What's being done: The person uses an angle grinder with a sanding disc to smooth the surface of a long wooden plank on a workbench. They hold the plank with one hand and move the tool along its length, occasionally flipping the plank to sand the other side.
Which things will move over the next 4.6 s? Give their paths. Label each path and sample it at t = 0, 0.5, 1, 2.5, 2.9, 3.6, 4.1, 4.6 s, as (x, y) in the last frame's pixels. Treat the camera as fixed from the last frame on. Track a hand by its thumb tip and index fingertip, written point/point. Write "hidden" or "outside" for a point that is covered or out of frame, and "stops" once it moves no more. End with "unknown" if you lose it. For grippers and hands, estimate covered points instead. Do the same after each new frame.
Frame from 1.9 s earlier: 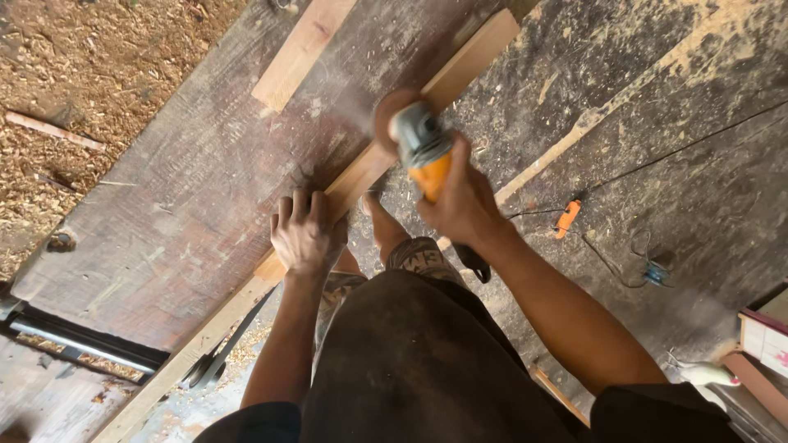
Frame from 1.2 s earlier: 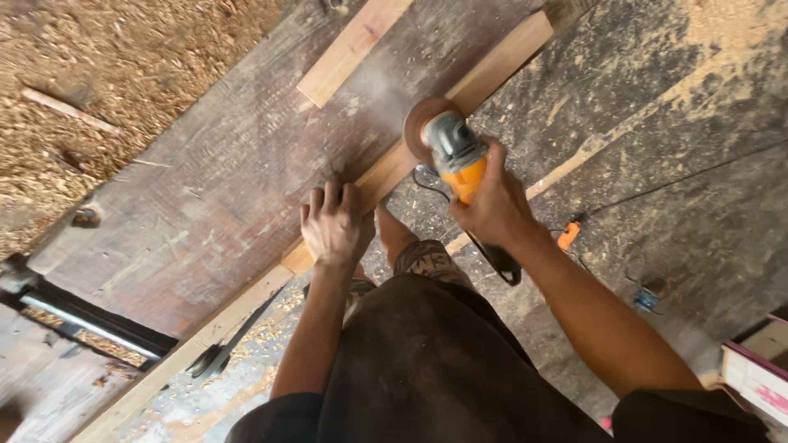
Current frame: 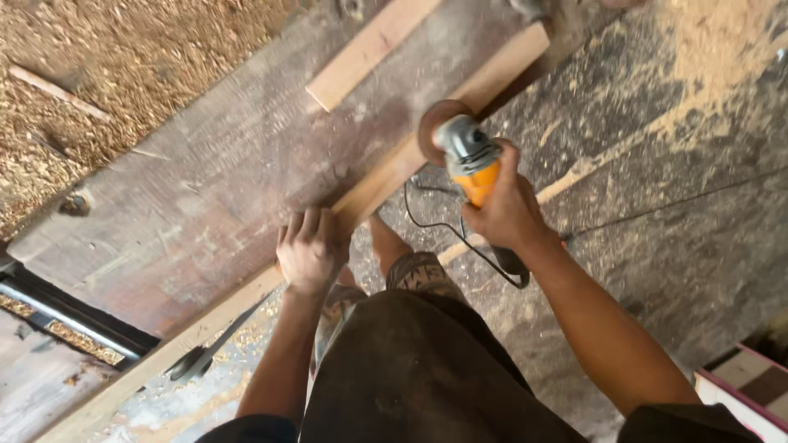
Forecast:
orange and black angle grinder: (478, 183) (546, 116) (508, 158) (563, 193) (568, 190) (534, 191) (483, 197) (503, 172)
long pale wooden plank with pointed end: (412, 150) (407, 157) (407, 156) (439, 131) (405, 151) (392, 148) (401, 157) (401, 163)
left hand: (342, 228)/(329, 223) (333, 228)/(327, 222) (333, 224)/(326, 222) (390, 135)/(390, 158) (358, 143)/(377, 163) (353, 196)/(330, 166) (367, 204)/(337, 174) (359, 214)/(330, 198)
right hand: (466, 201)/(501, 141) (523, 122)/(586, 68) (487, 172)/(533, 116) (554, 196)/(588, 166) (557, 193)/(591, 165) (515, 200)/(554, 163) (467, 209)/(503, 157) (484, 187)/(524, 132)

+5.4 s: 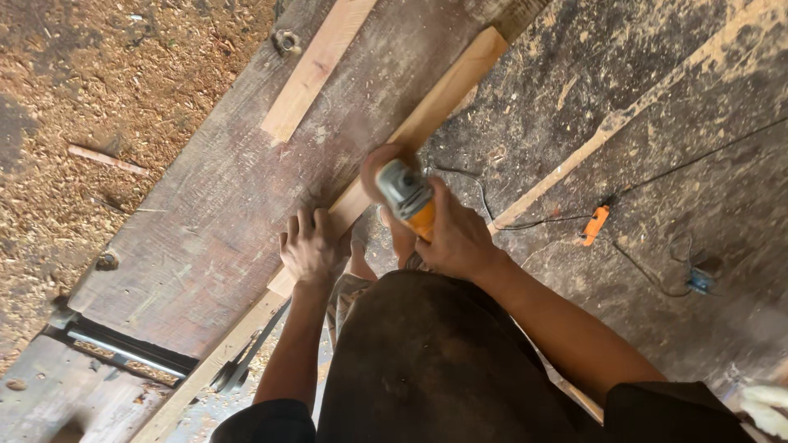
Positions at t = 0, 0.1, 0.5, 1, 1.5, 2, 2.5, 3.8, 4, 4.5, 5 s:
orange and black angle grinder: (420, 219) (423, 213) (532, 86) (425, 192) (492, 125) (501, 137) (455, 153) (546, 65) (594, 73) (523, 216) (505, 233)
long pale wooden plank with pointed end: (385, 160) (386, 160) (392, 159) (387, 160) (386, 159) (384, 162) (380, 161) (386, 142) (392, 145) (389, 144) (392, 154)
left hand: (351, 224)/(324, 222) (350, 224)/(324, 223) (351, 221)/(325, 222) (348, 227)/(323, 221) (350, 224)/(323, 223) (348, 225)/(322, 228) (348, 220)/(319, 222) (338, 219)/(317, 203) (340, 217)/(324, 207) (350, 227)/(338, 224) (352, 215)/(325, 197)
right hand: (420, 236)/(433, 172) (425, 232)/(436, 166) (507, 94)/(570, 29) (418, 210)/(441, 143) (469, 138)/(532, 75) (485, 155)/(532, 93) (436, 169)/(488, 102) (522, 71)/(583, 5) (564, 78)/(640, 24) (504, 220)/(546, 188) (487, 239)/(523, 203)

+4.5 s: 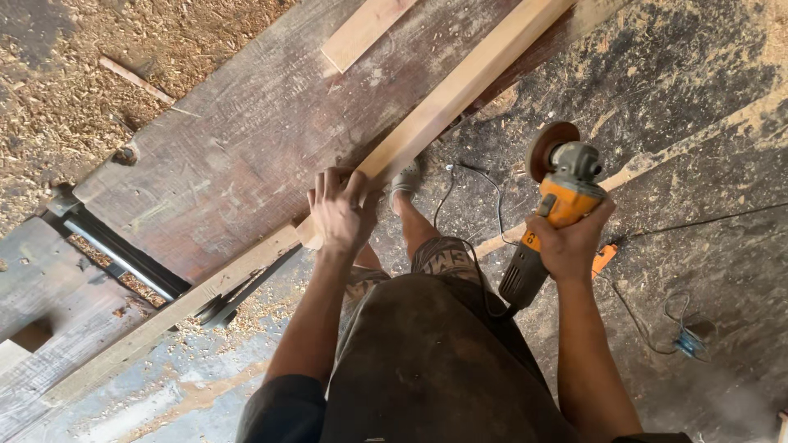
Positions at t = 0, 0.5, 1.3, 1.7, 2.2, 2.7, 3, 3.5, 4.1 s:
orange and black angle grinder: (555, 214) (534, 227) (435, 230) (481, 199) (633, 105) (563, 231) (562, 214) (468, 210) (449, 205)
long pale wooden plank with pointed end: (437, 111) (439, 120) (428, 127) (430, 128) (432, 125) (477, 8) (247, 128) (316, 202) (308, 211)
left hand: (376, 189)/(365, 182) (382, 176)/(361, 149) (352, 202)/(338, 166) (336, 198)/(334, 173) (347, 208)/(335, 172) (444, 92)/(397, 84) (228, 124)/(198, 110) (281, 215)/(291, 213) (279, 220)/(287, 215)
right hand: (534, 214)/(585, 189) (513, 229)/(560, 200) (420, 237)/(458, 189) (463, 205)/(506, 162) (610, 98)/(678, 70) (547, 232)/(589, 215) (542, 219)/(588, 197) (452, 222)/(484, 164) (439, 218)/(462, 158)

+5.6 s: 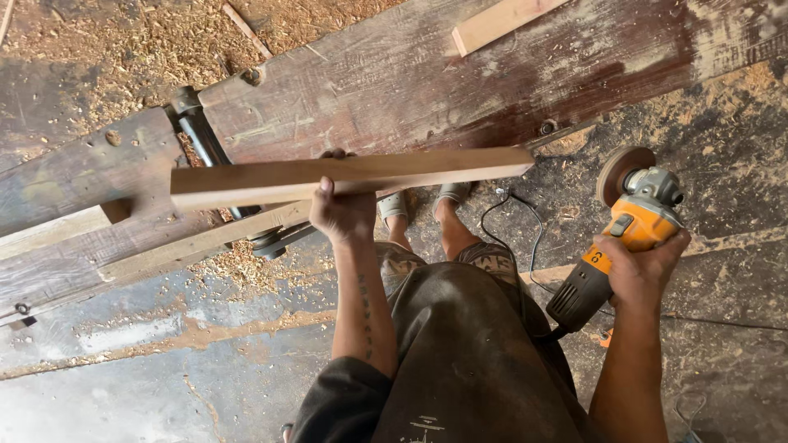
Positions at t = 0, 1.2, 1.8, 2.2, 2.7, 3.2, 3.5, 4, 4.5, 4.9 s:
orange and black angle grinder: (625, 236) (621, 223) (648, 215) (686, 218) (677, 210) (674, 254) (679, 260) (633, 221) (527, 225) (667, 148)
long pale wooden plank with pointed end: (355, 175) (392, 151) (336, 37) (493, 31) outside (534, 114) (524, 116) (516, 133) (503, 150) (498, 155)
left hand: (326, 184)/(327, 157) (352, 176)/(343, 153) (391, 66)/(323, 31) (493, 52)/(481, 8) (594, 22)/(561, 29) (615, 90)/(587, 67) (554, 154)/(531, 103) (447, 198)/(437, 174) (431, 216)/(423, 193) (424, 222)/(419, 196)
right hand: (607, 234)/(666, 217) (600, 226)/(658, 201) (630, 213)/(687, 195) (667, 217)/(721, 209) (663, 206)/(714, 193) (657, 253)/(707, 241) (662, 258)/(711, 246) (610, 224)/(674, 184) (521, 243)/(555, 179) (644, 161)/(714, 107)

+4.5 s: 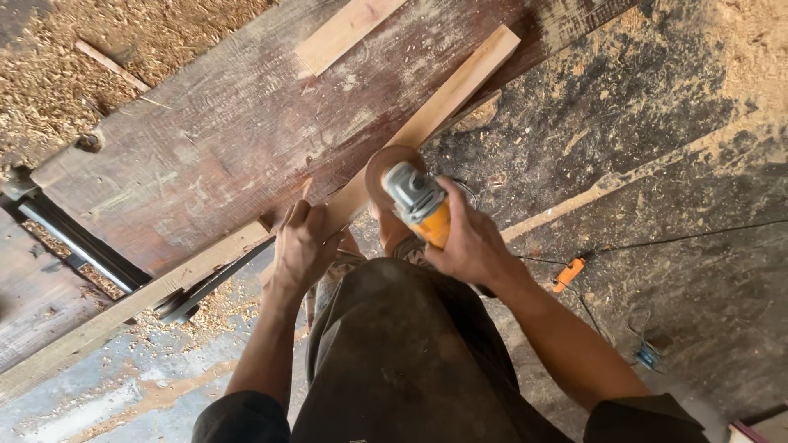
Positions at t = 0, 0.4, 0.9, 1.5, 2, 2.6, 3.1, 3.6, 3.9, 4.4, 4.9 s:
orange and black angle grinder: (431, 225) (543, 120) (569, 177) (541, 216) (447, 212) (427, 195) (540, 177) (553, 238) (569, 244) (575, 263) (608, 227)
long pale wooden plank with pointed end: (394, 154) (394, 158) (377, 141) (220, 74) (290, 175) (282, 185) (307, 163) (523, 31) (554, 4) (549, 9) (546, 8)
left hand: (341, 236)/(326, 216) (338, 241)/(324, 218) (393, 151)/(386, 105) (158, 48)/(79, 20) (227, 204)/(231, 202) (221, 216)/(220, 214) (231, 201)/(243, 198) (442, 33)/(467, 53) (492, 68)/(469, 81) (454, 119)/(435, 88) (458, 112)/(449, 73)
right hand: (431, 244)/(445, 176) (526, 136)/(572, 74) (551, 182)/(601, 149) (522, 225)/(567, 192) (429, 229)/(464, 168) (415, 212)/(440, 150) (520, 185)/(574, 149) (535, 239)/(575, 221) (553, 243)/(589, 233) (558, 258)/(600, 259) (596, 222)/(634, 225)

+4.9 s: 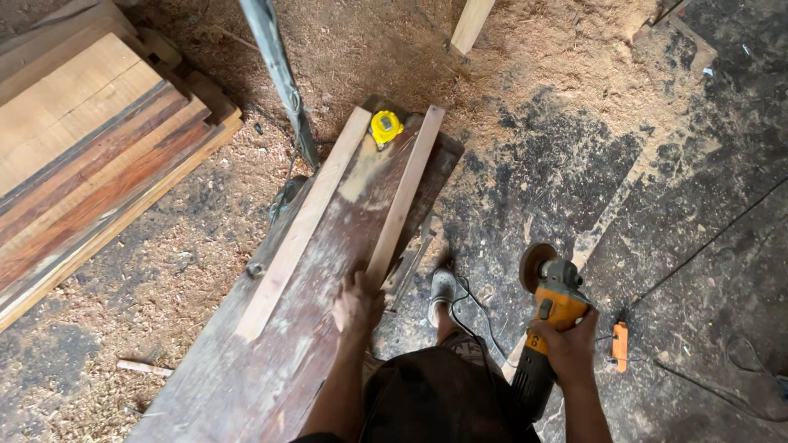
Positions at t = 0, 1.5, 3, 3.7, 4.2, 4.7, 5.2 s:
orange and black angle grinder: (550, 319) (609, 273) (540, 301) (473, 289) (380, 374) (431, 287) (417, 253)
long pale wooden plank with pointed end: (401, 207) (484, 184) hidden hidden hidden hidden hidden
long pale wooden plank: (305, 221) (305, 221) (327, 274) (320, 348) (329, 343) (334, 345) (330, 332)
left hand: (384, 294)/(363, 274) (507, 171)/(501, 183) (320, 333)/(292, 317) (291, 389)/(282, 359) (325, 389)/(298, 379) (327, 396)/(306, 394) (319, 396)/(300, 391)
right hand: (536, 322)/(571, 305) (592, 268)/(616, 265) (528, 309)/(553, 273) (459, 298)/(459, 258) (384, 386)/(371, 334) (421, 300)/(431, 251) (406, 264)/(418, 217)

